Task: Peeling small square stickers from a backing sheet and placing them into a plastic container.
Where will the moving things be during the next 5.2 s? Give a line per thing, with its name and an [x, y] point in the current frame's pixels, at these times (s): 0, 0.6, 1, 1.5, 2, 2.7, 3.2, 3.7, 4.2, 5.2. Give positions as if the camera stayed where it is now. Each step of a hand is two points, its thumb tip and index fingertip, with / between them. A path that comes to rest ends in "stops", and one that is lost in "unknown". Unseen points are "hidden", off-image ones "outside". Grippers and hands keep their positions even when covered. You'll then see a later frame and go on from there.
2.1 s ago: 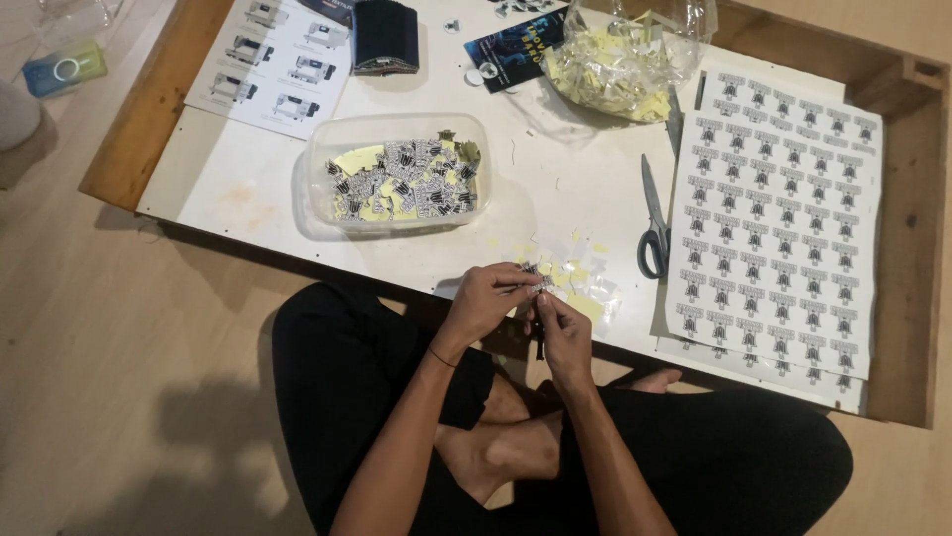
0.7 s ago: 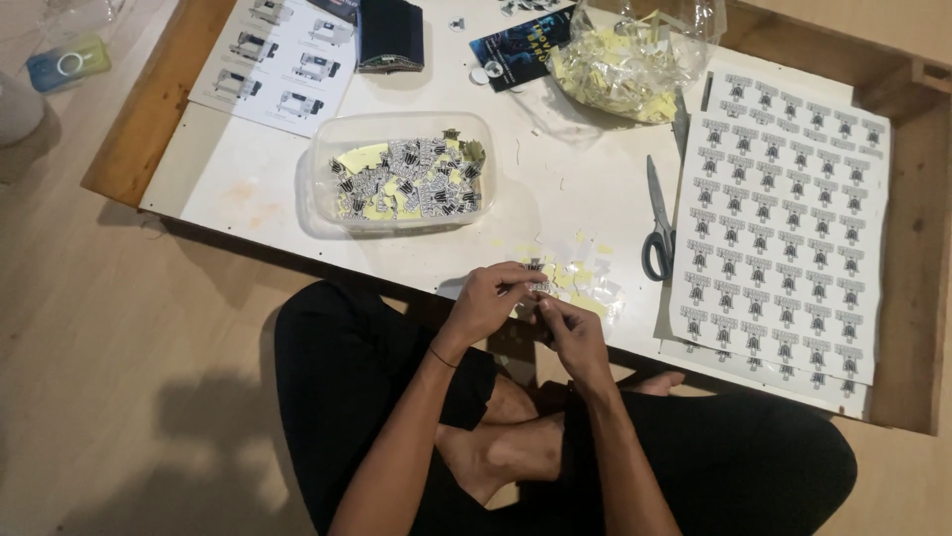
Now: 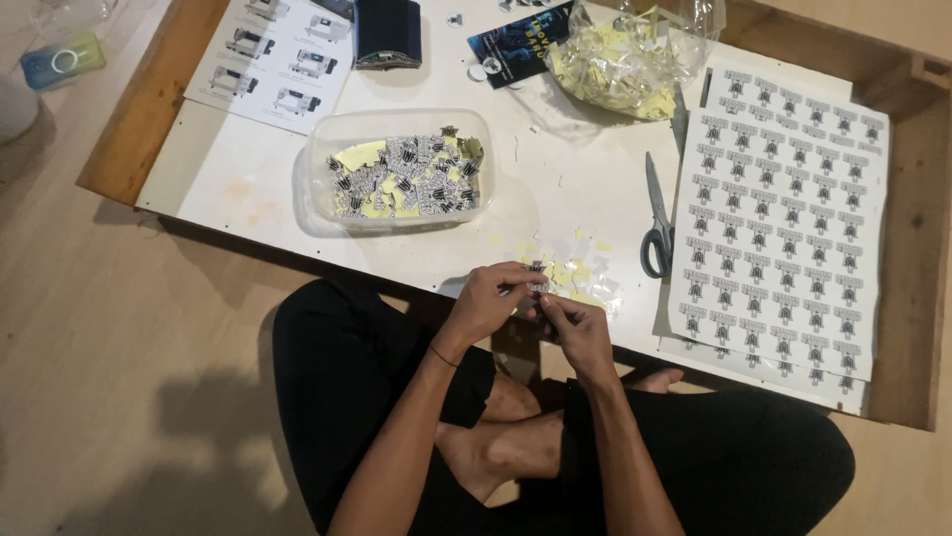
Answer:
left hand: [523, 283]/[545, 271] [525, 282]/[546, 271] [525, 285]/[547, 274] [533, 283]/[541, 270] [541, 283]/[545, 269] [544, 286]/[549, 269] [530, 284]/[546, 269] [528, 280]/[544, 268] [527, 279]/[544, 270] [541, 283]/[546, 270]

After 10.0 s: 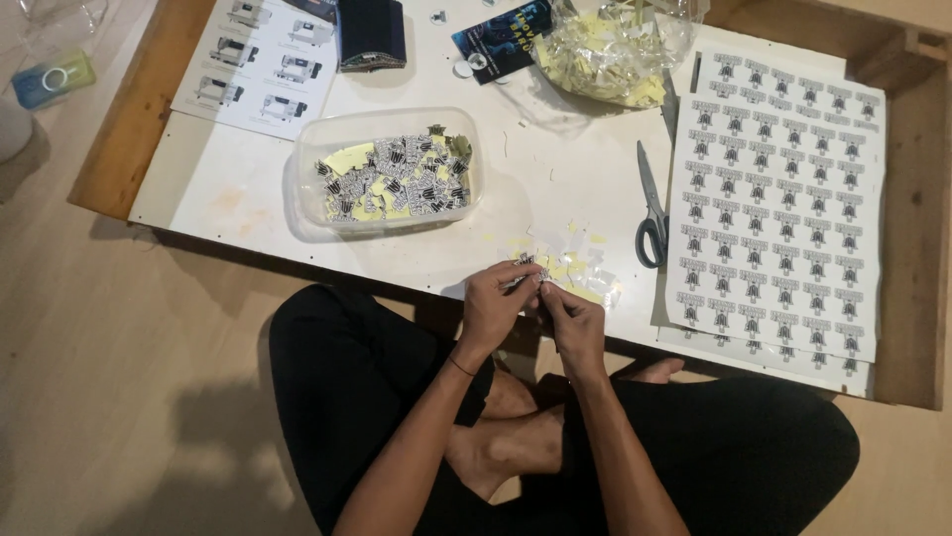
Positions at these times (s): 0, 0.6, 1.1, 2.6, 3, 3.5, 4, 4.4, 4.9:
small black-and-white printed sticker: [533, 268] [532, 271] [532, 268] [536, 282] [538, 285] [540, 286] [539, 285] [534, 279] [531, 278]

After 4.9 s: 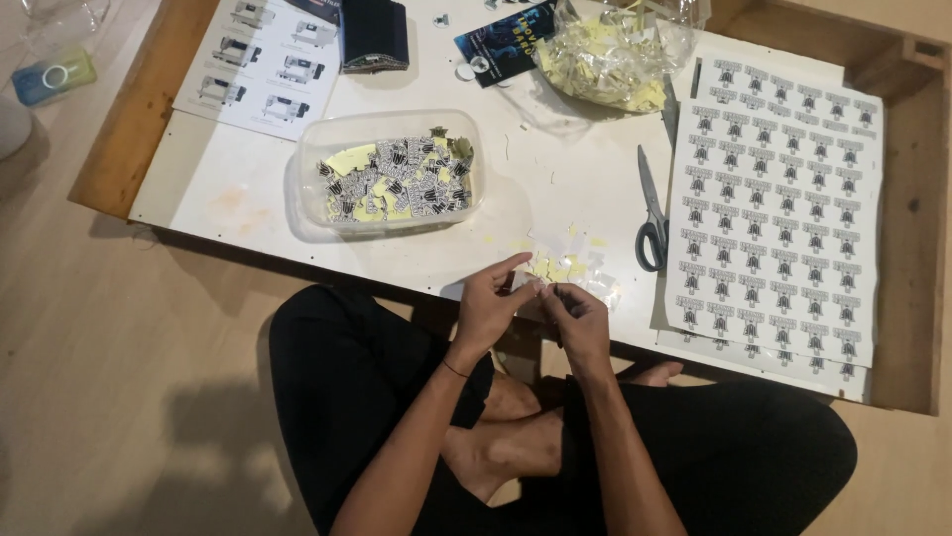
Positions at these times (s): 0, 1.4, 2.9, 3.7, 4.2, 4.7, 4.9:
right hand: [541, 291]/[540, 294] [547, 284]/[531, 307] [543, 286]/[529, 306] [542, 296]/[529, 315] [539, 294]/[527, 317] [545, 296]/[529, 302] [544, 289]/[527, 292]

